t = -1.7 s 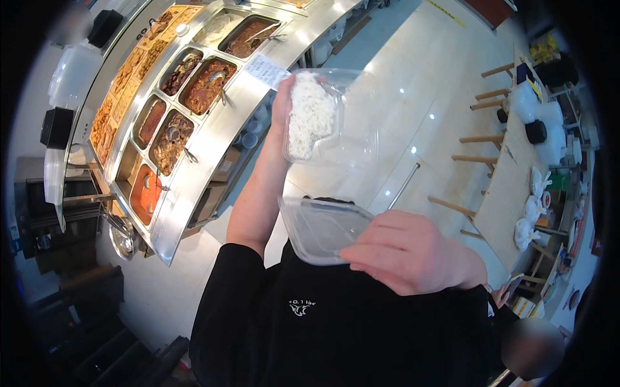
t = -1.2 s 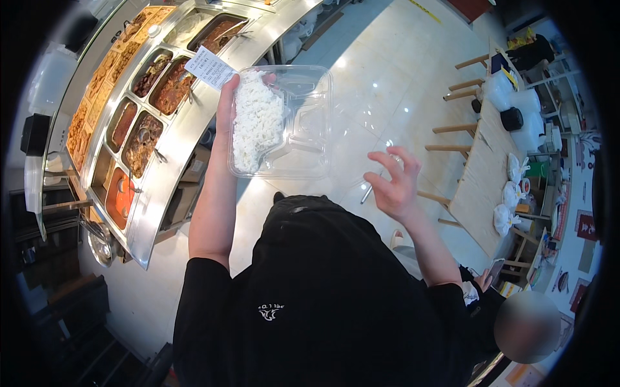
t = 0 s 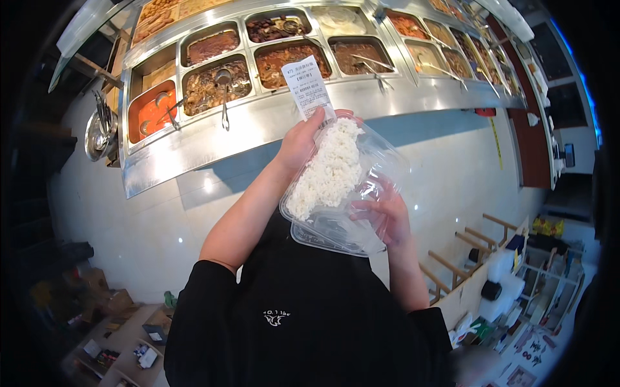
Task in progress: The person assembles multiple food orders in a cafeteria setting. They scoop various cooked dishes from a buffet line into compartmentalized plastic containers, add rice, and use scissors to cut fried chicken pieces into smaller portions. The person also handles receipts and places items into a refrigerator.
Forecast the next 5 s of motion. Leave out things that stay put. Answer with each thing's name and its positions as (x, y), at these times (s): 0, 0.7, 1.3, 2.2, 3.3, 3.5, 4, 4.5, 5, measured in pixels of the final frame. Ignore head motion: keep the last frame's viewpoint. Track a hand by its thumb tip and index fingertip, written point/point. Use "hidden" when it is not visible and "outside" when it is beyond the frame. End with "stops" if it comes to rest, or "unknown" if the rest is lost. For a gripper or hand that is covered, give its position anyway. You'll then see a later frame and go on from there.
clear compartment container with rice: (345, 180) (394, 120) (409, 116) (337, 131) (227, 136) (230, 132) (245, 116) (248, 107) (247, 105)
clear plastic lid: (339, 221) (390, 146) (408, 138) (350, 146) hidden hidden hidden hidden hidden
paper receipt: (308, 89) (292, 59) (313, 68) (285, 128) (182, 148) (186, 142) (198, 124) (204, 110) (200, 107)
metal serving ladle: (303, 71) (303, 71) (303, 71) (303, 71) (318, 68) (328, 71) (325, 77) stops
left hand: (322, 106)/(350, 112) (307, 61)/(319, 48) (328, 72)/(335, 54) (298, 136)/(317, 126) (192, 152)/(208, 132) (196, 149)/(211, 128) (209, 131)/(225, 112) (210, 120)/(229, 102) (210, 116)/(229, 98)
right hand: (376, 203)/(370, 173) (430, 139)/(407, 105) (444, 128)/(417, 99) (355, 103)/(342, 105) (332, 80)/(335, 81) (346, 82)/(350, 83) (339, 85)/(337, 90) (340, 93)/(346, 99) (340, 85)/(334, 90)

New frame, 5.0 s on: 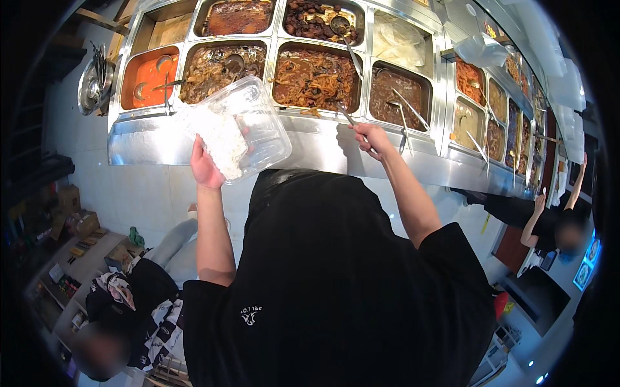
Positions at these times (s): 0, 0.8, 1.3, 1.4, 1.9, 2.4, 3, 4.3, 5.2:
clear compartment container with rice: (242, 131) (278, 92) (310, 80) (308, 80) (305, 88) (302, 87) (310, 90) (246, 139) (86, 200)
paper receipt: (188, 121) (240, 63) (261, 54) (259, 55) (259, 59) (253, 64) (260, 64) (189, 140) (74, 207)
metal serving ladle: (344, 112) (365, 76) (371, 69) (369, 61) (371, 67) (363, 88) (352, 86) (335, 111) hidden
left hand: (197, 134)/(225, 116) (244, 75)/(274, 74) (272, 65)/(300, 62) (269, 66)/(298, 64) (267, 72)/(293, 71) (260, 77)/(287, 71) (269, 79)/(297, 75) (205, 146)/(227, 126) (78, 213)/(81, 198)
right hand: (359, 127)/(351, 126) (388, 102)/(376, 101) (380, 104)/(377, 92) (382, 105)/(379, 90) (387, 112)/(382, 95) (396, 129)/(389, 113) (374, 124)/(368, 108) (359, 124)/(363, 115) (86, 190)/(82, 183)

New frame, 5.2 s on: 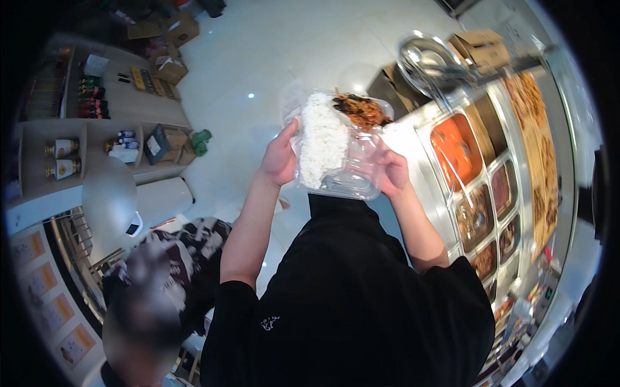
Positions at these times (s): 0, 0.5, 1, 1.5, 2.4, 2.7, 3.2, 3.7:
clear compartment container with rice: (341, 145) (336, 2) outside outside (526, 46) (545, 103) (542, 147) (552, 146)
paper receipt: (293, 104) outside outside outside (536, 42) (556, 83) (569, 154) (555, 197)
left hand: (294, 122)/(319, 116) outside outside outside (534, 42)/(532, 48) (555, 84)/(553, 90) (567, 150)/(565, 154) (554, 194)/(552, 199)
right hand: (382, 161)/(362, 126) outside outside outside (529, 46)/(532, 51) (545, 96)/(547, 104) (544, 142)/(543, 148) (552, 157)/(549, 156)

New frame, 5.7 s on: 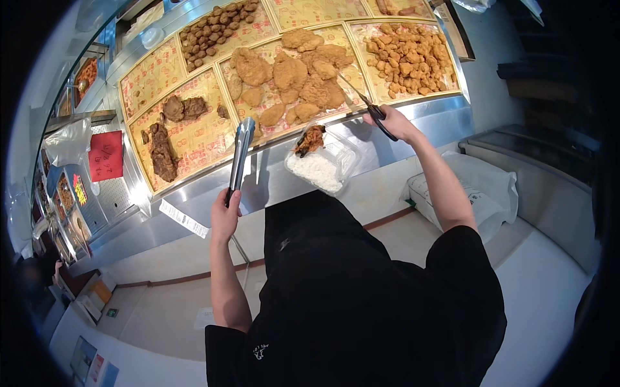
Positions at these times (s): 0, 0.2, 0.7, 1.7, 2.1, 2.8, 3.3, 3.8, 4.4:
metal tongs with black grips: (239, 160) (241, 162) (237, 156) (312, 189) (320, 192) (329, 191) (325, 190) (328, 187) (328, 186)
black-handled scissors: (370, 106) (367, 101) (292, 115) (364, 181) (362, 171) stops
small breaded chicken cutlet: (252, 96) (252, 96) (252, 96) (334, 154) (329, 153) (338, 153) stops
left hand: (237, 192)/(238, 194) (241, 195)/(242, 199) (237, 177)/(244, 185) (300, 213)/(298, 223) (314, 215)/(315, 227) (324, 215)/(324, 227) (321, 214)/(322, 226) stops
right hand: (362, 120)/(375, 123) (362, 118)/(379, 115) (284, 118)/(307, 128) (361, 189)/(361, 191) (361, 181)/(366, 185) (365, 178)/(364, 177) (364, 179)/(366, 178) (363, 178)/(366, 178) (361, 180)/(367, 183)

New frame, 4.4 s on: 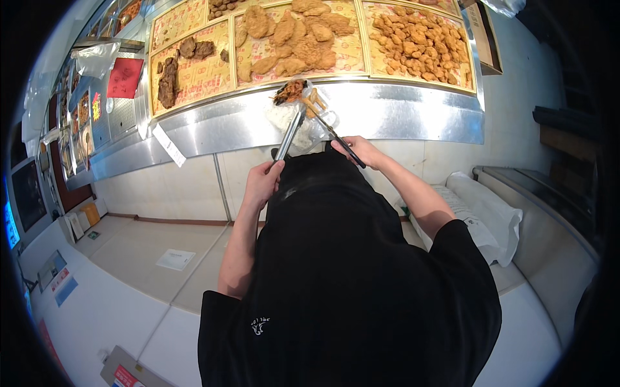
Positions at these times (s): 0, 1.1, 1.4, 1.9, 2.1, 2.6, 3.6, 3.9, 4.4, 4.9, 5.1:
metal tongs with black grips: (290, 135) (277, 133) (278, 134) (279, 132) (280, 131) (247, 119) (255, 114) (260, 134) (279, 143) (291, 144) (291, 144)
black-handled scissors: (333, 133) (367, 106) (345, 124) (346, 112) (354, 112) (347, 97) (306, 99) (349, 104) (358, 118) (334, 132) (334, 131)
small breaded chicken cutlet: (264, 64) (264, 64) (264, 64) (264, 64) (264, 64) (264, 64) (264, 64) (300, 94) (313, 105) stops
right hand: (331, 145)/(342, 154) (372, 126)/(388, 114) (353, 143)/(371, 127) (351, 131)/(370, 118) (360, 131)/(381, 119) (350, 117)/(373, 108) (304, 108)/(308, 118) (353, 117)/(358, 117) (361, 131)/(364, 130) (334, 139)/(339, 153) (333, 142)/(340, 154)

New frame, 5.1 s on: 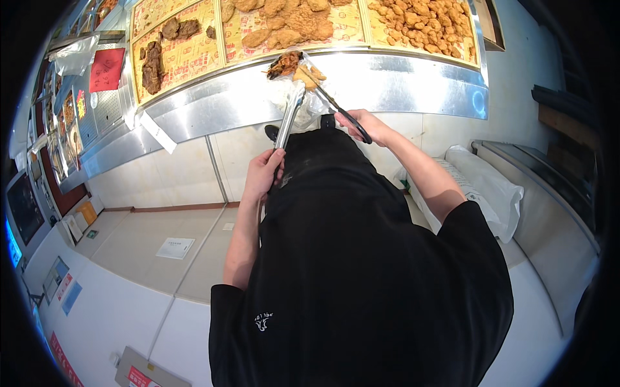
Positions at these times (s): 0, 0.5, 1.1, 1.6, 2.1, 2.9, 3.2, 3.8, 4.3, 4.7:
clear compartment container with rice: (299, 91) (299, 91) (299, 91) (299, 91) (299, 91) (299, 91) (303, 93) (305, 93) (263, 117) (180, 184)
metal tongs with black grips: (289, 120) (291, 119) (290, 121) (291, 119) (241, 96) (229, 60) stops
black-handled scissors: (335, 104) (335, 99) (330, 107) (332, 105) (348, 109) (375, 62) (381, 61) stops
small breaded chicken cutlet: (309, 76) (309, 79) (306, 81) (310, 80) (310, 81) (310, 81) (318, 82) (322, 79) (282, 99) (184, 166)
left hand: (281, 149)/(286, 159) (284, 148)/(284, 163) (282, 153)/(288, 160) (285, 149)/(286, 162) (243, 124)/(246, 137) (243, 97)/(241, 98) (275, 110)/(281, 110) (275, 105)/(286, 99) (232, 130)/(250, 108) (174, 208)/(179, 176)
right hand: (334, 116)/(341, 129) (332, 109)/(344, 122) (332, 121)/(339, 132) (330, 116)/(342, 127) (349, 124)/(360, 135) (386, 76)/(387, 71) (343, 94)/(338, 81) (352, 91)/(343, 78) (314, 109)/(304, 95) (200, 162)/(193, 155)

